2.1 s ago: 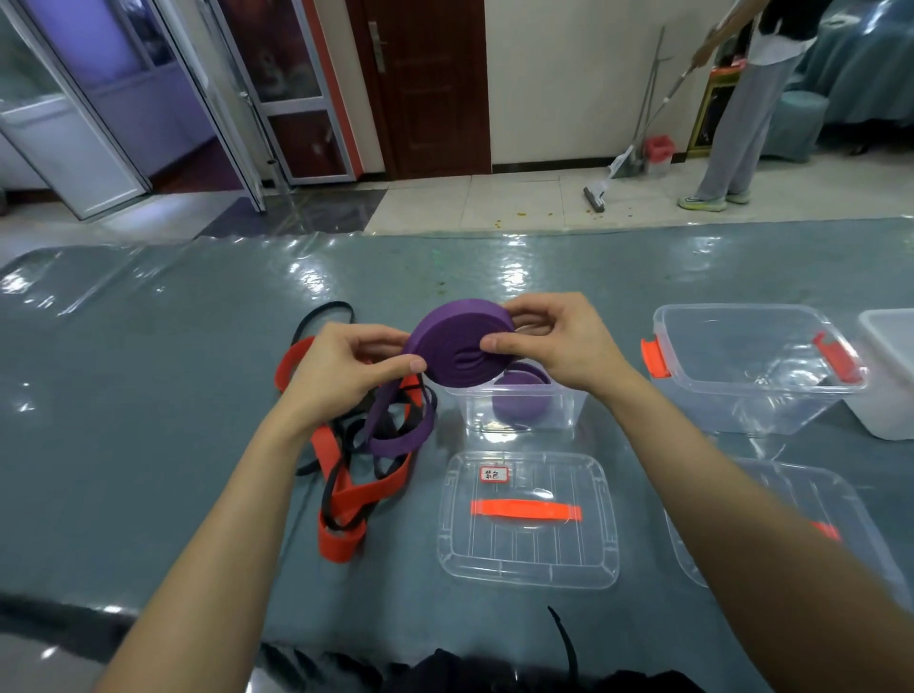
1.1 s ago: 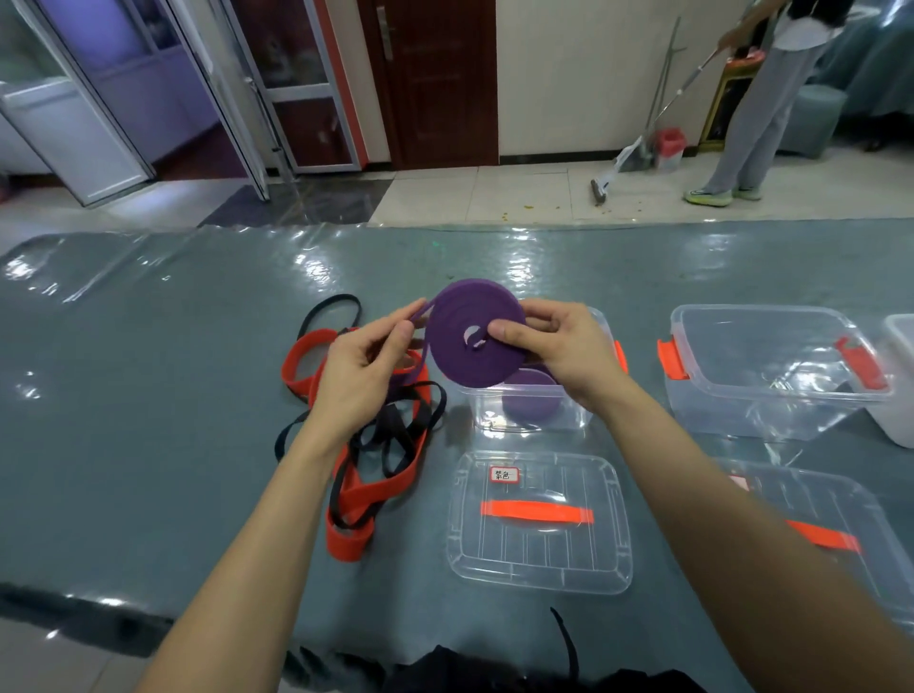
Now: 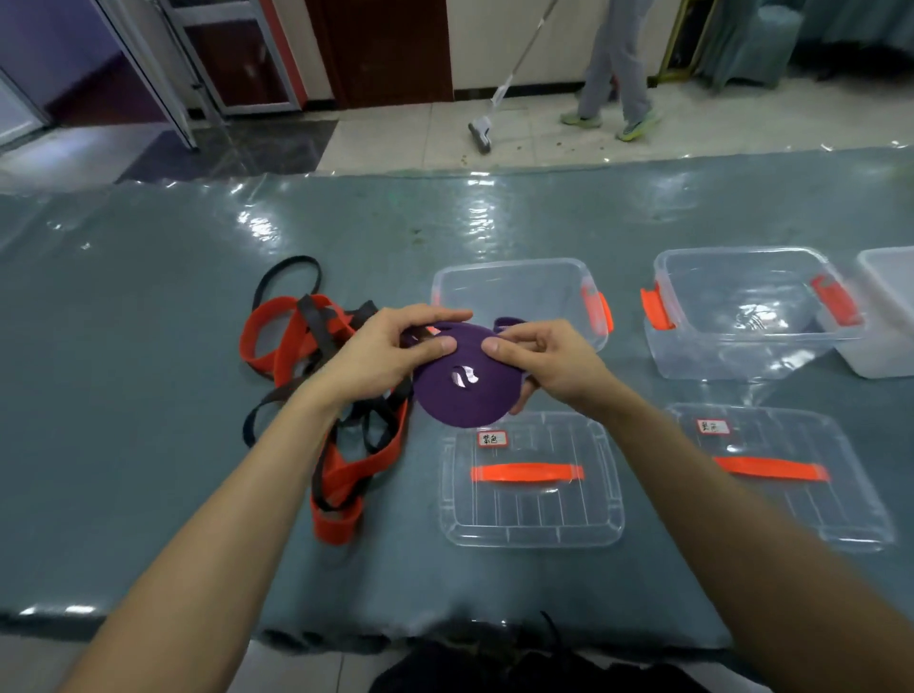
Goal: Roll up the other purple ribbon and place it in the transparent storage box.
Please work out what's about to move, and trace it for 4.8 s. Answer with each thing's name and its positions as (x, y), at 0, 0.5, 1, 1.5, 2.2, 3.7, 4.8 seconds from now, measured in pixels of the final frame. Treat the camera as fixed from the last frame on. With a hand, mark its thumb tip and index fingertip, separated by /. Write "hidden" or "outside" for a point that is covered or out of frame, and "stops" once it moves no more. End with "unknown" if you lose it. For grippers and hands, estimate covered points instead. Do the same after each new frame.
purple ribbon: (466, 376) (509, 316) (517, 313) (511, 345) (510, 348) (508, 348) (517, 339)
left hand: (451, 342)/(465, 314) (480, 310)/(480, 273) (494, 305)/(502, 277) (493, 340)/(494, 317) (490, 342)/(484, 321) (489, 347)/(491, 355) (523, 381)/(494, 331)
right hand: (485, 344)/(482, 353) (526, 295)/(519, 308) (527, 309)/(545, 307) (532, 337)/(540, 341) (536, 338)/(541, 339) (524, 335)/(539, 326) (546, 322)/(555, 335)

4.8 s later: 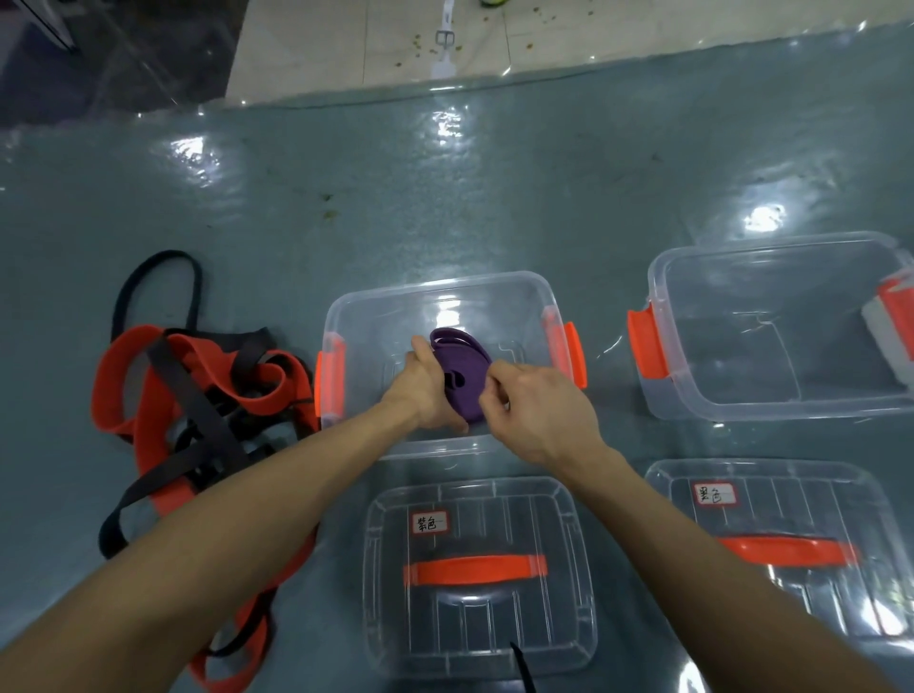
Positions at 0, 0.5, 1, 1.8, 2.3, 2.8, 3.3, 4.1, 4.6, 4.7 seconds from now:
clear lid with orange handle: (477, 574) (477, 574) (477, 574) (474, 570) (427, 511) (444, 331) (442, 359) (443, 389) (441, 370) (441, 356)
clear storage box with orange latches: (447, 360) (447, 360) (447, 360) (447, 360) (447, 360) (447, 360) (446, 394) (445, 416) (444, 401) (443, 391)
left hand: (473, 427)/(433, 357) (432, 421)/(427, 354) (386, 401)/(385, 375) (381, 574)/(371, 576) (304, 528)/(275, 519) (333, 342)/(325, 326) (338, 380)/(332, 358) (334, 402)/(318, 402) (330, 384)/(320, 385) (329, 368)/(318, 369)
right hand: (491, 380)/(505, 398) (491, 379)/(503, 397) (483, 383)/(505, 398) (578, 564)/(595, 564) (567, 491)/(582, 494) (560, 307)/(577, 319) (557, 345)/(572, 345) (557, 374)/(579, 395) (563, 354)/(577, 372) (565, 340)/(578, 360)

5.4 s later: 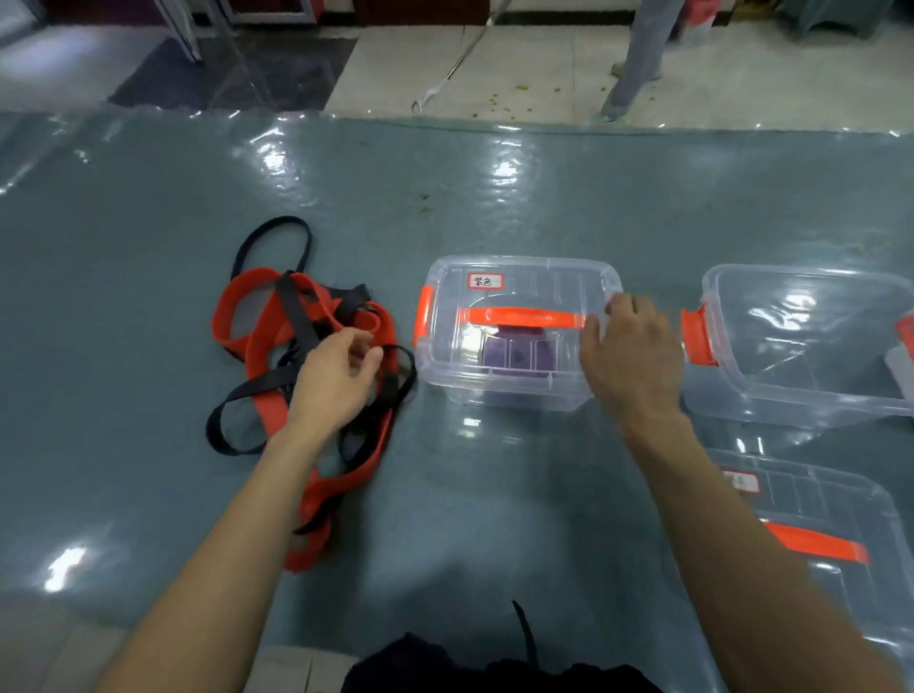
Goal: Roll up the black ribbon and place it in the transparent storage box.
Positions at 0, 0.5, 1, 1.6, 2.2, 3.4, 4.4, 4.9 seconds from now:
wide black ribbon: (286, 369) (325, 369) (329, 387) (393, 431) (526, 518) (455, 432) (378, 310) (483, 364)
left hand: (378, 347)/(372, 341) (255, 442)/(247, 438) (240, 412)/(235, 422) (300, 446)/(318, 442) (441, 570)/(452, 545) (297, 543)/(293, 536) (109, 413)/(127, 364) (477, 439)/(467, 438)
right hand: (599, 315)/(617, 317) (338, 423)/(358, 391) (337, 457)/(345, 412) (463, 503)/(444, 464) (662, 526)/(629, 495) (485, 524)/(518, 443) (509, 405)/(482, 412) (513, 485)/(527, 486)

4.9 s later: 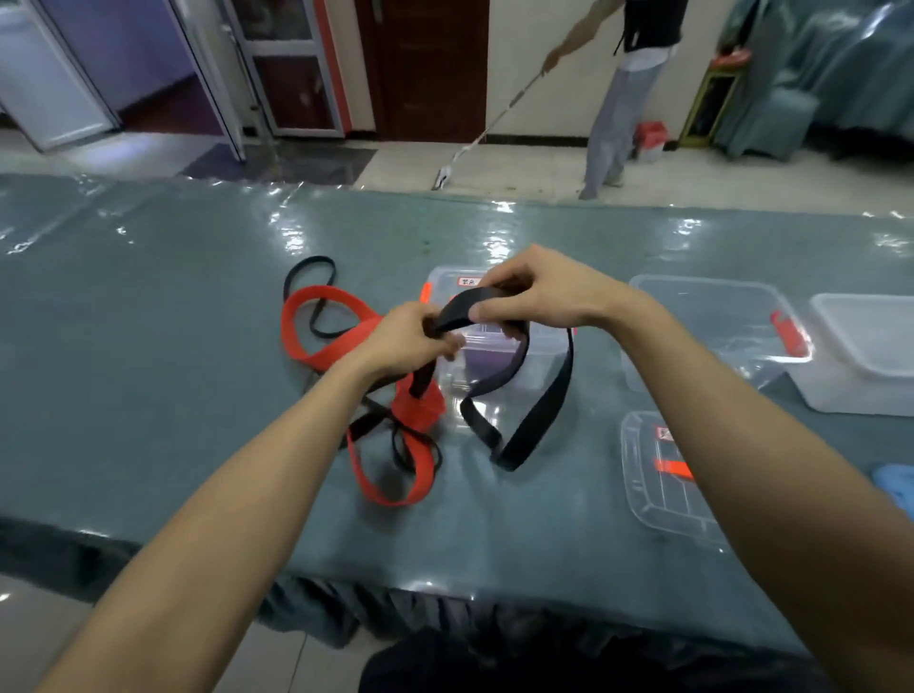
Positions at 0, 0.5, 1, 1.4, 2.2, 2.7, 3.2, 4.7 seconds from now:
wide black ribbon: (464, 306) (412, 282) (406, 280) (373, 347) (338, 458) (281, 439) (375, 396) (478, 418)
red ribbon: (411, 400) (411, 400) (411, 400) (411, 400) (366, 384) (317, 411) (380, 374) (568, 344)
left hand: (459, 346)/(452, 344) (315, 293)/(309, 286) (321, 298)/(306, 298) (299, 346)/(282, 358) (231, 449)/(222, 446) (241, 469)/(224, 465) (301, 333)/(289, 309) (430, 463)/(415, 424)
right hand: (474, 313)/(483, 321) (486, 314)/(492, 302) (490, 316)/(505, 307) (439, 392)/(441, 372) (330, 510)/(313, 489) (384, 420)/(374, 417) (385, 484)/(403, 471) (576, 462)/(569, 426)

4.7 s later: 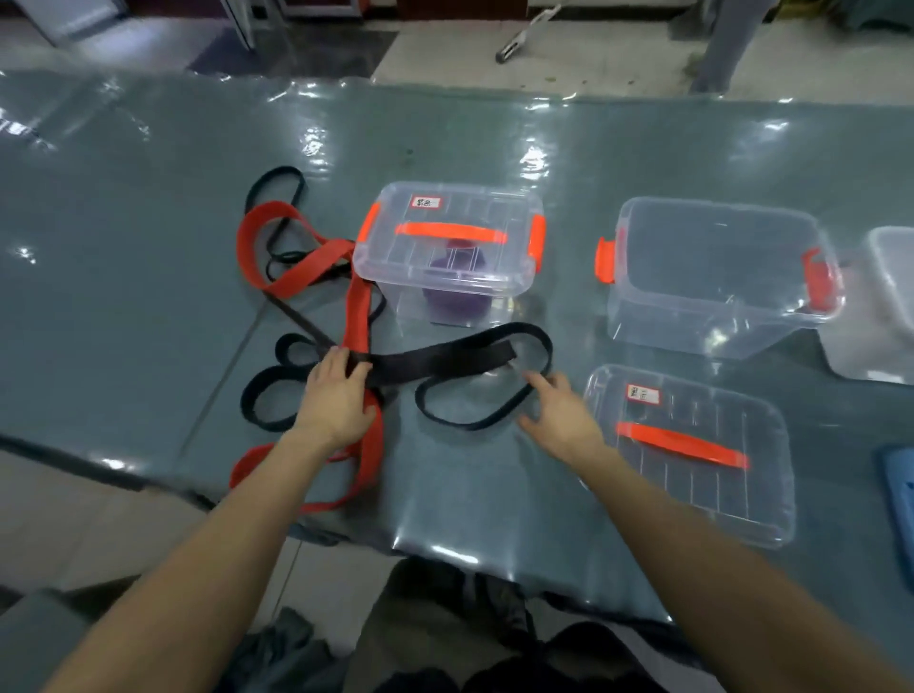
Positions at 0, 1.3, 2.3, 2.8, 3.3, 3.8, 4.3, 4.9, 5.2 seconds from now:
wide black ribbon: (428, 363) (556, 388) (547, 248) (557, 266) (530, 286) (503, 248) (528, 228) (540, 302) (510, 269)
left hand: (368, 409)/(359, 366) (576, 363)/(581, 286) (574, 309)/(555, 288) (532, 314)/(528, 288) (474, 340)/(474, 343) (444, 210)/(444, 250) (426, 211)/(421, 236) (577, 302)/(594, 273) (581, 226)/(568, 206)
right hand: (527, 419)/(528, 378) (684, 345)/(655, 245) (608, 188)/(608, 133) (617, 227)/(610, 187) (632, 239)/(635, 188) (636, 270)/(633, 235) (617, 276)/(614, 235) (595, 214)/(596, 156) (683, 72)/(688, 15)

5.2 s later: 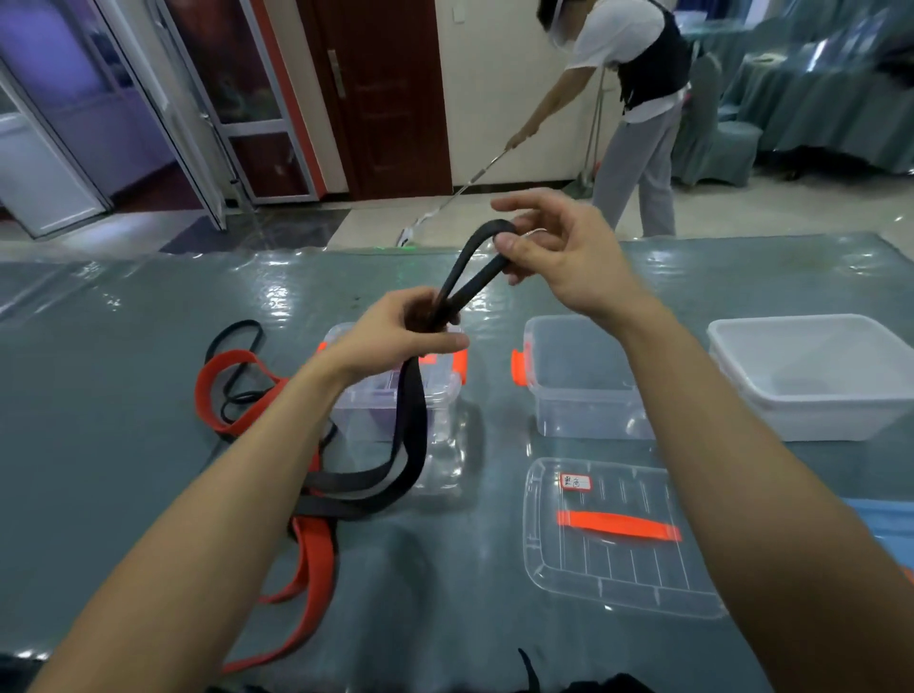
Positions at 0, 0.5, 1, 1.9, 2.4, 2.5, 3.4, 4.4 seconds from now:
wide black ribbon: (417, 379) (391, 316) (410, 410) (500, 429) (509, 442) (510, 437) (489, 381) (486, 391)
left hand: (466, 341)/(457, 328) (355, 317)/(348, 324) (406, 438)/(414, 398) (494, 450)/(496, 435) (491, 453)/(497, 443) (496, 447)/(506, 436) (477, 401)/(480, 371) (474, 401)/(471, 372)
right hand: (501, 243)/(499, 213) (458, 312)/(462, 328) (412, 374)/(419, 364) (534, 402)/(541, 398) (536, 437)/(531, 417) (518, 469)/(514, 440) (499, 385)/(500, 370) (501, 410)/(503, 395)

